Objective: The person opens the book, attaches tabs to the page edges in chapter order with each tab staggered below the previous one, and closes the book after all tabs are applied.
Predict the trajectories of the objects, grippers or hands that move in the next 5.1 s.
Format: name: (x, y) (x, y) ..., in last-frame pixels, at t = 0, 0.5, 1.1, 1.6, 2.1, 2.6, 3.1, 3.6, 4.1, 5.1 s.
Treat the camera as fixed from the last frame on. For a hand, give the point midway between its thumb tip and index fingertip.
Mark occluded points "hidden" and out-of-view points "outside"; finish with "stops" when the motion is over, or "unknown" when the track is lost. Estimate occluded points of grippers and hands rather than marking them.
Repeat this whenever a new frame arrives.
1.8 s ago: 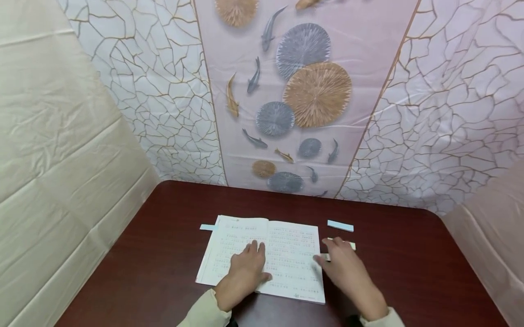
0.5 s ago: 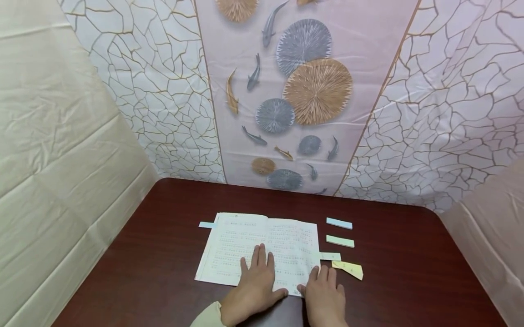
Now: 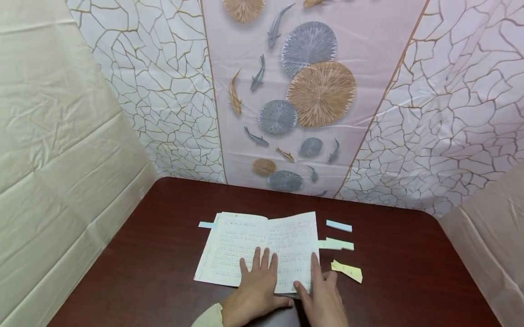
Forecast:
left hand: (289, 276) (280, 274) (248, 284) (258, 282) (267, 260) (267, 263) (268, 263) (268, 264) (268, 264) (273, 245)
right hand: (309, 267) (307, 254) (264, 271) (265, 270) (266, 268) (299, 263) (313, 265) (312, 267) (323, 250) (285, 251)

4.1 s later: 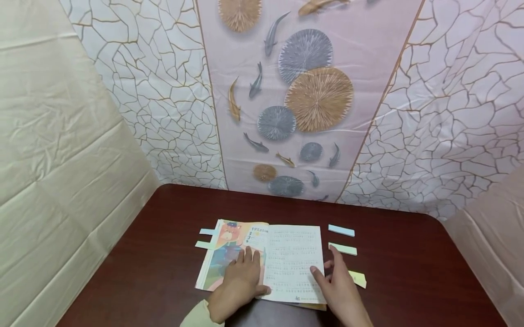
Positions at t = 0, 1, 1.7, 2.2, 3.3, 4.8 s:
left hand: (270, 270) (274, 250) (241, 248) (221, 249) (267, 264) (268, 265)
right hand: (324, 255) (286, 257) (271, 267) (262, 276) (265, 278) (308, 260)

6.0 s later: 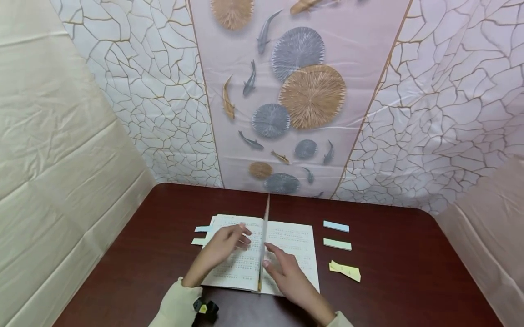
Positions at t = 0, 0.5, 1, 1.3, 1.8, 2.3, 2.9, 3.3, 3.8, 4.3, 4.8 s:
left hand: (254, 230) (226, 235) (218, 242) (219, 244) (243, 247) (260, 258) (261, 257) (261, 258) (262, 258) (261, 258) (265, 262)
right hand: (268, 250) (257, 258) (259, 263) (258, 264) (263, 261) (265, 262) (283, 255) (310, 250) (308, 255) (307, 257) (315, 246)

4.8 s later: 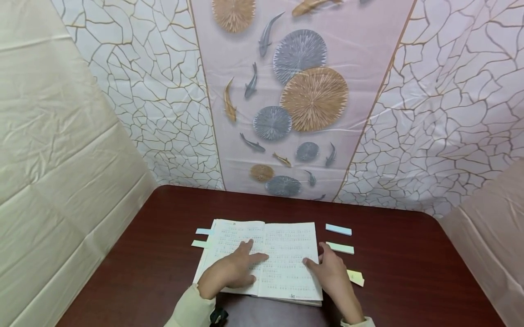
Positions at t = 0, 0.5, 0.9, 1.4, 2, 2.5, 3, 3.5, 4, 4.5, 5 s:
left hand: (266, 265) (268, 263) (261, 257) (241, 222) (222, 239) (221, 241) (240, 237) (252, 248) (262, 261) stops
right hand: (317, 250) (299, 246) (282, 250) (260, 268) (262, 270) (263, 270) (262, 273) (262, 273) (263, 273) (301, 258) (309, 260)

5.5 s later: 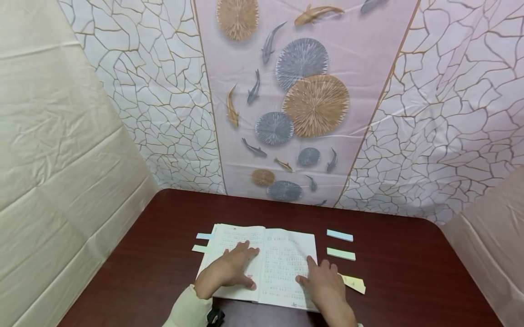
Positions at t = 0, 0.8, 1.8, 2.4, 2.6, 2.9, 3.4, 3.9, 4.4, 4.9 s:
left hand: (262, 266) (262, 266) (264, 244) (228, 238) (221, 243) (217, 246) (247, 254) (265, 266) stops
right hand: (308, 266) (307, 245) (270, 257) (263, 266) (262, 270) (263, 273) (265, 274) (265, 275) (264, 274) (281, 259)

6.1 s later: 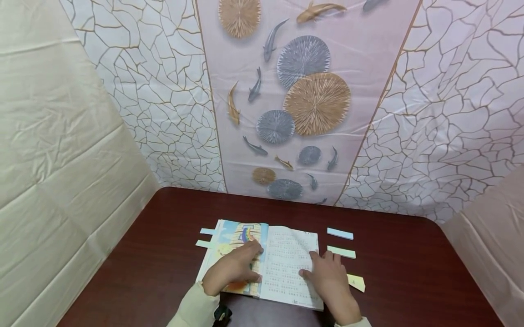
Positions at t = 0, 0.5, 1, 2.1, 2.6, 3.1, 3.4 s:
left hand: (267, 264) (269, 264) (265, 261) (222, 241) (238, 236) (267, 264) (269, 265)
right hand: (310, 261) (313, 235) (279, 255) (266, 272) (271, 276) stops

